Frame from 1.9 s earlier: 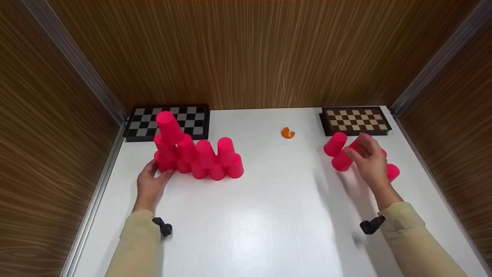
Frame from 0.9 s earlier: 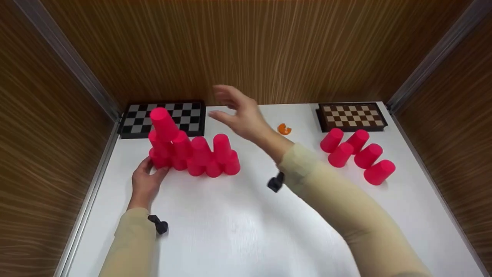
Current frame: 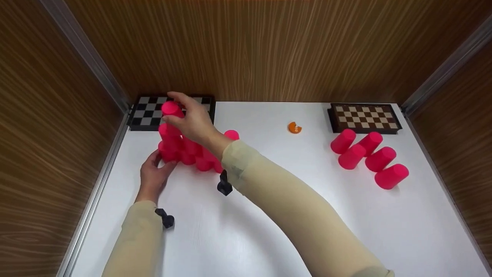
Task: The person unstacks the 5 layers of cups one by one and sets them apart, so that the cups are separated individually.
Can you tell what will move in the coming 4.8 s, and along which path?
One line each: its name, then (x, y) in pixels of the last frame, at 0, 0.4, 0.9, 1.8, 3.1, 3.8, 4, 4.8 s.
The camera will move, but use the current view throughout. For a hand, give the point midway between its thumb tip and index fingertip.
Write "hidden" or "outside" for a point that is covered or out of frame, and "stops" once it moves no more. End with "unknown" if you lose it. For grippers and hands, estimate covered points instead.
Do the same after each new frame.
pink plastic cup: (173, 115) (175, 114) (196, 108) (295, 121) (361, 176) stops
right hand: (172, 105) (174, 107) (198, 98) (303, 111) (371, 165) (372, 165) (371, 165) (380, 141)

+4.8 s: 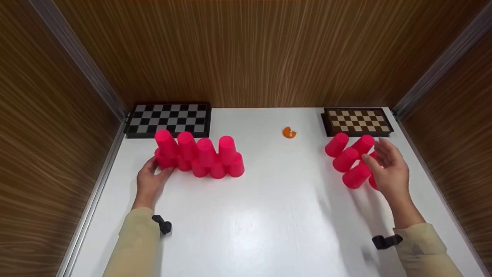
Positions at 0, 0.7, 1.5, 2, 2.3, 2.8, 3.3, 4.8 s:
pink plastic cup: (227, 149) (227, 149) (227, 149) (226, 149) (234, 146) (285, 140) (311, 144) (313, 143)
right hand: (373, 144) (275, 126) (230, 141) (229, 143) (238, 140) (289, 133) (318, 136) (322, 134)

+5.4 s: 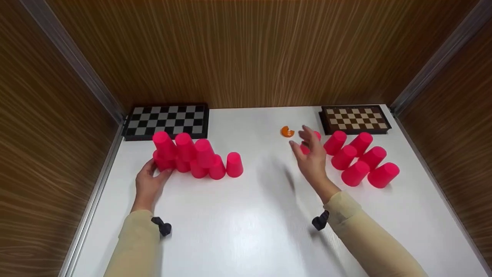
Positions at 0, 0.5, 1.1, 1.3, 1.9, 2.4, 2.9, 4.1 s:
pink plastic cup: (204, 153) (204, 153) (204, 153) (204, 153) (204, 151) (237, 141) (293, 145) (319, 161)
right hand: (299, 132) (259, 146) (213, 143) (207, 143) (206, 145) (241, 134) (299, 138) (325, 153)

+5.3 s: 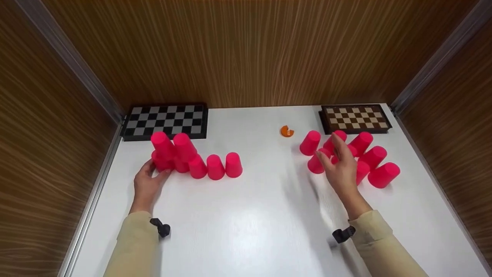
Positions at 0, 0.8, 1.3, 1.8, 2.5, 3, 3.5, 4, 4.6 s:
pink plastic cup: (184, 147) (184, 147) (184, 147) (184, 145) (217, 137) (267, 146) (308, 164) (325, 174) (330, 178)
right hand: (326, 141) (217, 124) (186, 133) (186, 138) (220, 129) (273, 138) (315, 157) (332, 165) (338, 169)

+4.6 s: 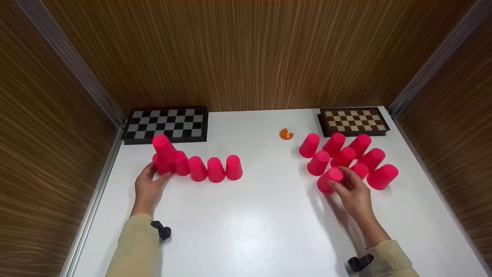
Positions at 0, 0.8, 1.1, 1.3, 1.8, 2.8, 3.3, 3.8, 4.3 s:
right hand: (337, 171) (338, 170) (338, 171) (339, 170) (332, 151) (177, 132) (165, 137) (167, 141) (171, 137)

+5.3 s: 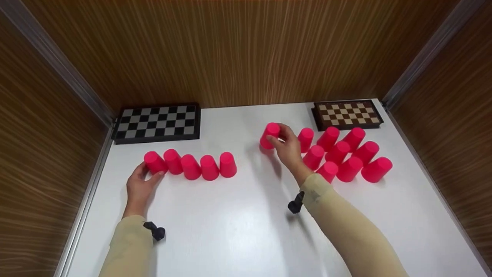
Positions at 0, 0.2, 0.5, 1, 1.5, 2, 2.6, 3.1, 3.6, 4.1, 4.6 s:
pink plastic cup: (228, 165) (228, 165) (228, 165) (228, 165) (228, 165) (228, 165) (227, 164) (247, 161) (273, 157) (282, 157) (285, 157)
right hand: (274, 128) (281, 132) (284, 134) (284, 131) (265, 134) (235, 152) (231, 159) (253, 154) (278, 151) (287, 151) (289, 152)

